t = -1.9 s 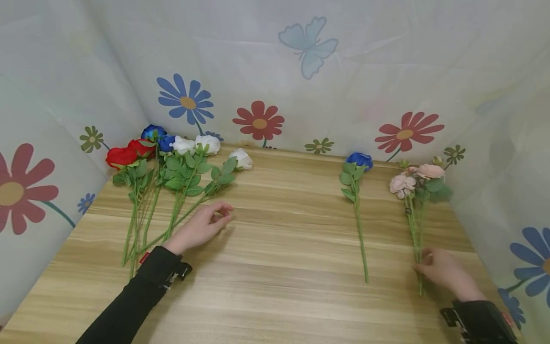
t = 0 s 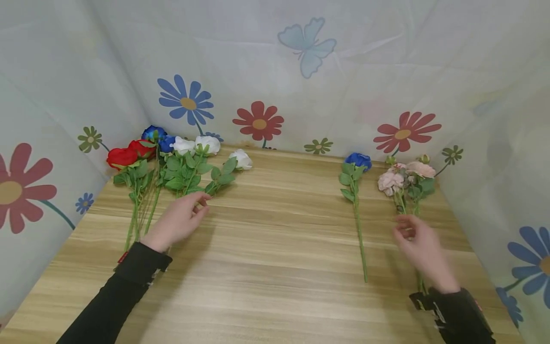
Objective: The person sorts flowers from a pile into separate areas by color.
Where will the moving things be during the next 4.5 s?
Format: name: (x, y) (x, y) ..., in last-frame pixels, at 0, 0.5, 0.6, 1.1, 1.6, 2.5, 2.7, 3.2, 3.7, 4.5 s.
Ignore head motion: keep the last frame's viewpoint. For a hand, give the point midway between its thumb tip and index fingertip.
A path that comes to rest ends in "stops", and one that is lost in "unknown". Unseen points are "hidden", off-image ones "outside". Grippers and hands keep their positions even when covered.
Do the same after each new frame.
white rose: (188, 183) (188, 183) (188, 183) (188, 183) (188, 183) (189, 182) (189, 183) (192, 183) (199, 177) (241, 178)
left hand: (218, 202) (200, 194) (197, 192) (191, 183) (194, 183) (192, 195) (193, 196) (191, 198) (201, 191) (247, 189)
right hand: (394, 223) (348, 200) (338, 198) (308, 193) (294, 198) (292, 203) (291, 204) (292, 205) (293, 207) (286, 219)

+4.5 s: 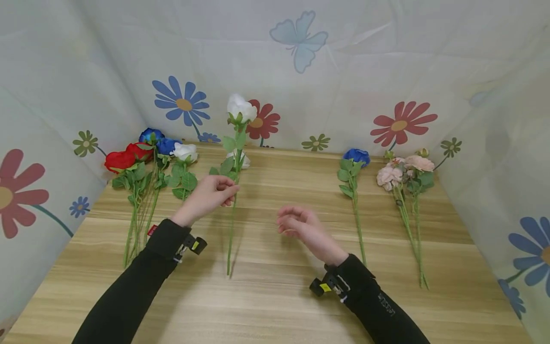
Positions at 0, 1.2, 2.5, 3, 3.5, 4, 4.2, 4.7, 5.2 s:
white rose: (236, 176) (267, 192) (310, 195) (310, 200) (306, 201) (303, 201) stops
left hand: (244, 188) (273, 200) (232, 197) (230, 198) (230, 198) (228, 199) (225, 199) (210, 196) (172, 193)
right hand: (284, 217) (273, 240) (313, 237) (315, 237) (312, 236) (307, 233) (310, 228) (308, 208) (293, 208)

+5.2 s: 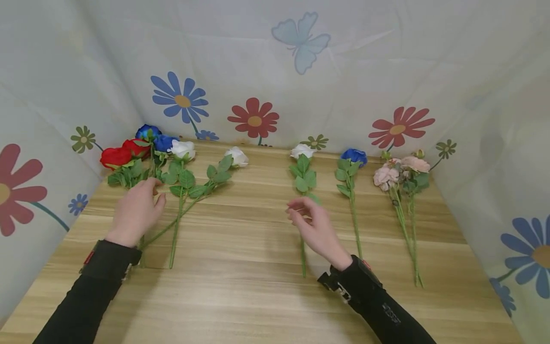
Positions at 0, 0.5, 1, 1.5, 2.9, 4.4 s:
white rose: (181, 195) (181, 195) (181, 195) (181, 195) (168, 189) (259, 164)
left hand: (171, 191) (139, 200) (163, 207) (185, 224) (169, 217) (264, 201)
right hand: (293, 207) (287, 204) (285, 206) (281, 207) (281, 210) (272, 230)

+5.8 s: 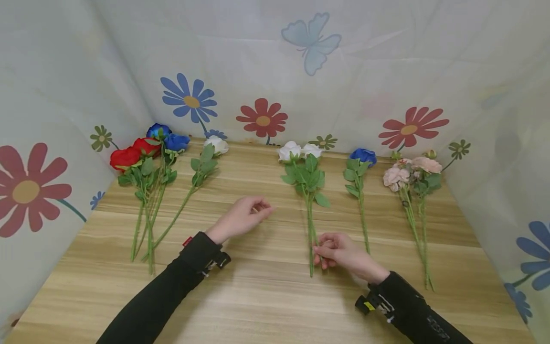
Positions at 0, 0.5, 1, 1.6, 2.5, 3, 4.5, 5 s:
red rose: (140, 191) (140, 191) (140, 191) (140, 191) (140, 191) (140, 191) (138, 192) (152, 178)
left hand: (277, 209) (273, 210) (271, 211) (260, 213) (179, 198) (157, 209) (148, 205) (164, 193)
right hand: (316, 248) (324, 248) (317, 247) (322, 252) (310, 220) (313, 219) (318, 220) (325, 219)

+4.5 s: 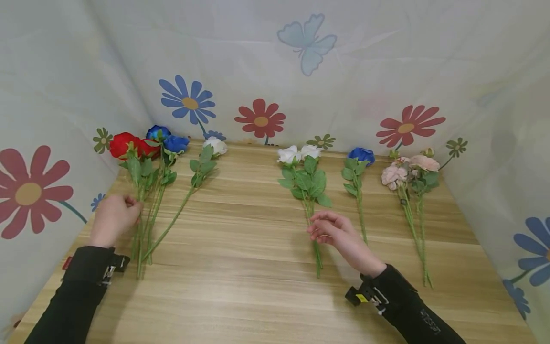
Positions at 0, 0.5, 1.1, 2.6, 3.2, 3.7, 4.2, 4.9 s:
red rose: (137, 192) (151, 178) (195, 179) (249, 197) stops
left hand: (148, 205) (163, 193) (202, 188) (246, 211) (243, 212) (243, 206) (246, 204) (214, 195)
right hand: (316, 218) (323, 217) (333, 218) (338, 222) (338, 222) (338, 224) (336, 224) (330, 219)

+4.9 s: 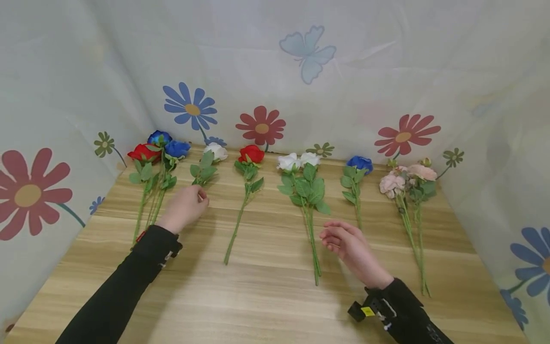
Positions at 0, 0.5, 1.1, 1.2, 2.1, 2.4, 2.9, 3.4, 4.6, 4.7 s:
white rose: (198, 184) (198, 184) (198, 184) (198, 184) (194, 198) (195, 199) (197, 198) (200, 201) (208, 192) (213, 190)
left hand: (214, 199) (186, 198) (181, 216) (182, 218) (183, 225) (183, 227) (186, 227) (194, 231) (207, 220) (212, 221)
right hand: (328, 224) (325, 213) (315, 212) (315, 213) (312, 218) (312, 219) (311, 221) (309, 222) (306, 226) (305, 227)

